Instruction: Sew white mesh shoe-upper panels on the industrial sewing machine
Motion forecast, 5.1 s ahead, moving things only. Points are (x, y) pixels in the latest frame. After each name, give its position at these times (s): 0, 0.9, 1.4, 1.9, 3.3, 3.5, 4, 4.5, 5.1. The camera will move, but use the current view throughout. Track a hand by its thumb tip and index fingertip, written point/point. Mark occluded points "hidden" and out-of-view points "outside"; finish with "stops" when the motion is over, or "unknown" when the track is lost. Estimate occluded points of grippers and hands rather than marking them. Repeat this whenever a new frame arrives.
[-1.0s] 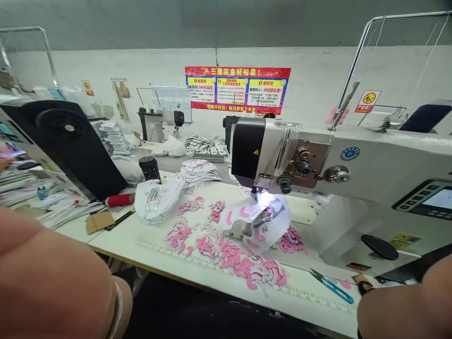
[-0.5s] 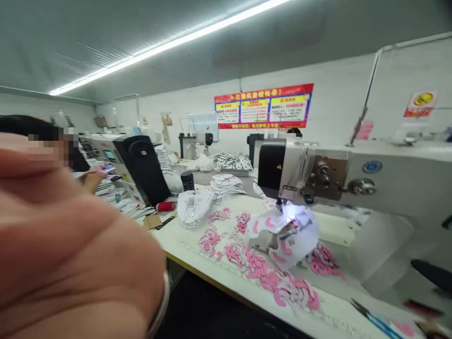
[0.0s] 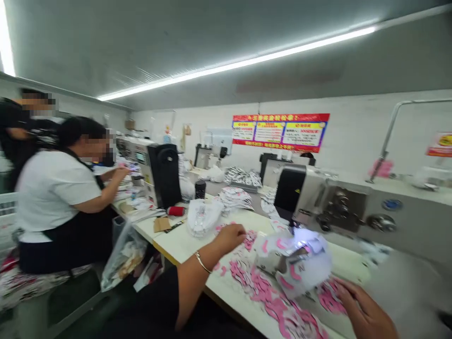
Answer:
white mesh shoe upper with pink trims: (295, 259) (295, 259) (295, 259) (295, 259) (286, 260) (286, 260) (286, 260) (285, 259) (284, 256)
small pink curved trim piece: hidden hidden hidden (247, 231) (296, 241) stops
left hand: (247, 237)/(246, 239) (231, 241)/(232, 240) (223, 252)/(223, 251) (250, 230)/(245, 230) (296, 236)/(290, 239) (297, 237)/(290, 239) (297, 236)/(292, 238) (297, 234)/(292, 235) (298, 232)/(294, 229)
right hand: (336, 289)/(331, 281) (352, 306)/(351, 308) (349, 309)/(348, 310) (336, 284)/(328, 275) (307, 254)/(299, 249) (308, 255)/(300, 249) (308, 254)/(299, 240) (306, 254)/(297, 240) (305, 250)/(297, 239)

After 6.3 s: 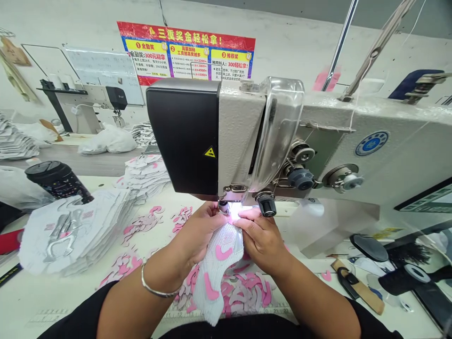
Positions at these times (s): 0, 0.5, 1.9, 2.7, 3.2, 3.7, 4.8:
white mesh shoe upper with pink trims: (223, 247) (223, 247) (220, 239) (226, 243) (236, 241) (230, 243) (224, 237)
left hand: (234, 217)/(228, 211) (234, 217)/(228, 213) (224, 221)/(219, 226) (230, 245)/(227, 223) (226, 231)/(233, 219) (221, 224)/(229, 219) (217, 216)/(223, 217)
right hand: (244, 227)/(234, 222) (244, 226)/(234, 220) (242, 229)/(232, 216) (241, 225)/(233, 217) (243, 223)/(234, 220) (238, 230)/(231, 216) (234, 234)/(232, 218)

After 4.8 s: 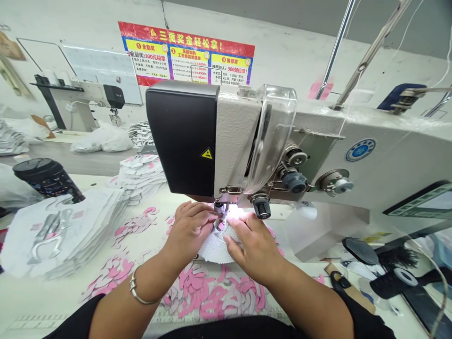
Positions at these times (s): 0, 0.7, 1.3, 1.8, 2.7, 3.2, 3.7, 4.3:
white mesh shoe upper with pink trims: (219, 239) (218, 238) (223, 244) (222, 247) (218, 254) (220, 253) (215, 244) (216, 236)
small pink curved trim piece: hidden hidden hidden (256, 248) (228, 232) (226, 231) (224, 223) (226, 219)
left hand: (212, 218)/(218, 219) (210, 219)/(218, 219) (217, 236)/(207, 240) unknown
right hand: (229, 237)/(228, 220) (230, 235)/(228, 220) (252, 213)/(246, 207) (249, 231)/(251, 233) (234, 224)/(236, 232) (234, 223)/(237, 232) (237, 234)/(229, 226) (241, 229)/(232, 220)

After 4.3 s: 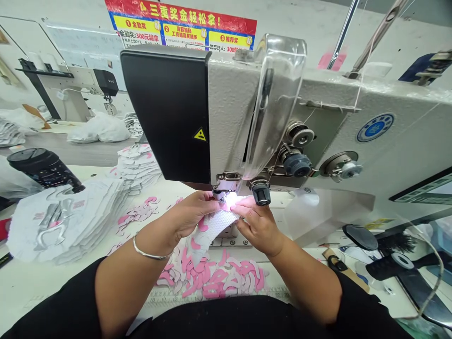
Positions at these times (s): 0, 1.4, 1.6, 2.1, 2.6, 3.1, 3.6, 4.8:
white mesh shoe upper with pink trims: (215, 224) (220, 217) (227, 215) (231, 210) (231, 211) (229, 209) (227, 208) (228, 213)
left hand: (226, 207)/(225, 208) (218, 212)/(218, 205) (227, 222)/(230, 208) (223, 219)/(231, 209) (229, 215)/(230, 210) (227, 219)/(231, 211) (220, 217)/(228, 211) (215, 215)/(223, 209)
right hand: (240, 216)/(231, 209) (238, 216)/(230, 208) (240, 215)/(233, 208) (241, 215)/(233, 207) (240, 215)/(234, 206) (239, 215)/(232, 208) (240, 217)/(230, 208) (236, 226)/(226, 211)

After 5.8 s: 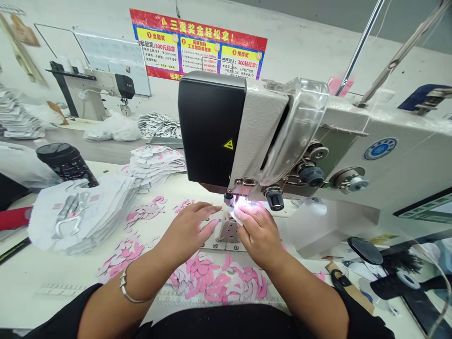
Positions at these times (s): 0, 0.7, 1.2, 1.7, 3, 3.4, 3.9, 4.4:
white mesh shoe upper with pink trims: (239, 209) (220, 204) (215, 202) (207, 200) stops
white mesh shoe upper with silver trim: (69, 213) (68, 205) (60, 203) (59, 234) (263, 238) (260, 226) stops
left hand: (214, 220)/(220, 209) (107, 214)/(94, 207) (85, 214)/(79, 229) (141, 241)/(133, 253) (229, 213)/(223, 214) (180, 228)/(176, 232) (157, 276)/(155, 275) (147, 276)/(145, 276)
right hand: (242, 223)/(234, 212) (253, 202)/(249, 203) unknown

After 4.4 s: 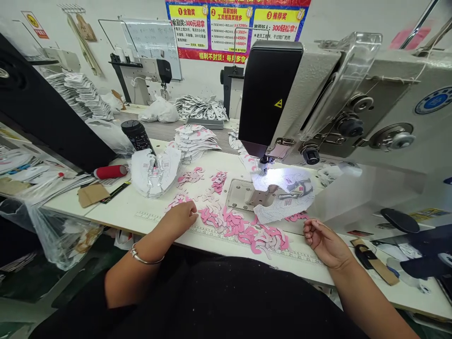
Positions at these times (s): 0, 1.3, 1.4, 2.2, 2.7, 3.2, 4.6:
white mesh shoe upper with silver trim: (285, 192) (285, 192) (285, 192) (275, 183) (274, 184) (275, 182) (267, 183)
small pink curved trim piece: hidden (256, 217) (259, 210) (261, 177) (262, 178) (262, 181) (265, 176)
left hand: (197, 215)/(195, 215) (258, 216)/(259, 211) (265, 210)/(260, 204) (267, 174)/(258, 176) (265, 175)/(257, 177) (267, 176)/(257, 179) (268, 171)/(263, 174)
right hand: (312, 222)/(308, 221) (258, 220)/(260, 223) (259, 212)/(262, 217) (270, 185)/(268, 180) (270, 188)/(263, 183) (272, 189)/(263, 186) (272, 184)/(264, 181)

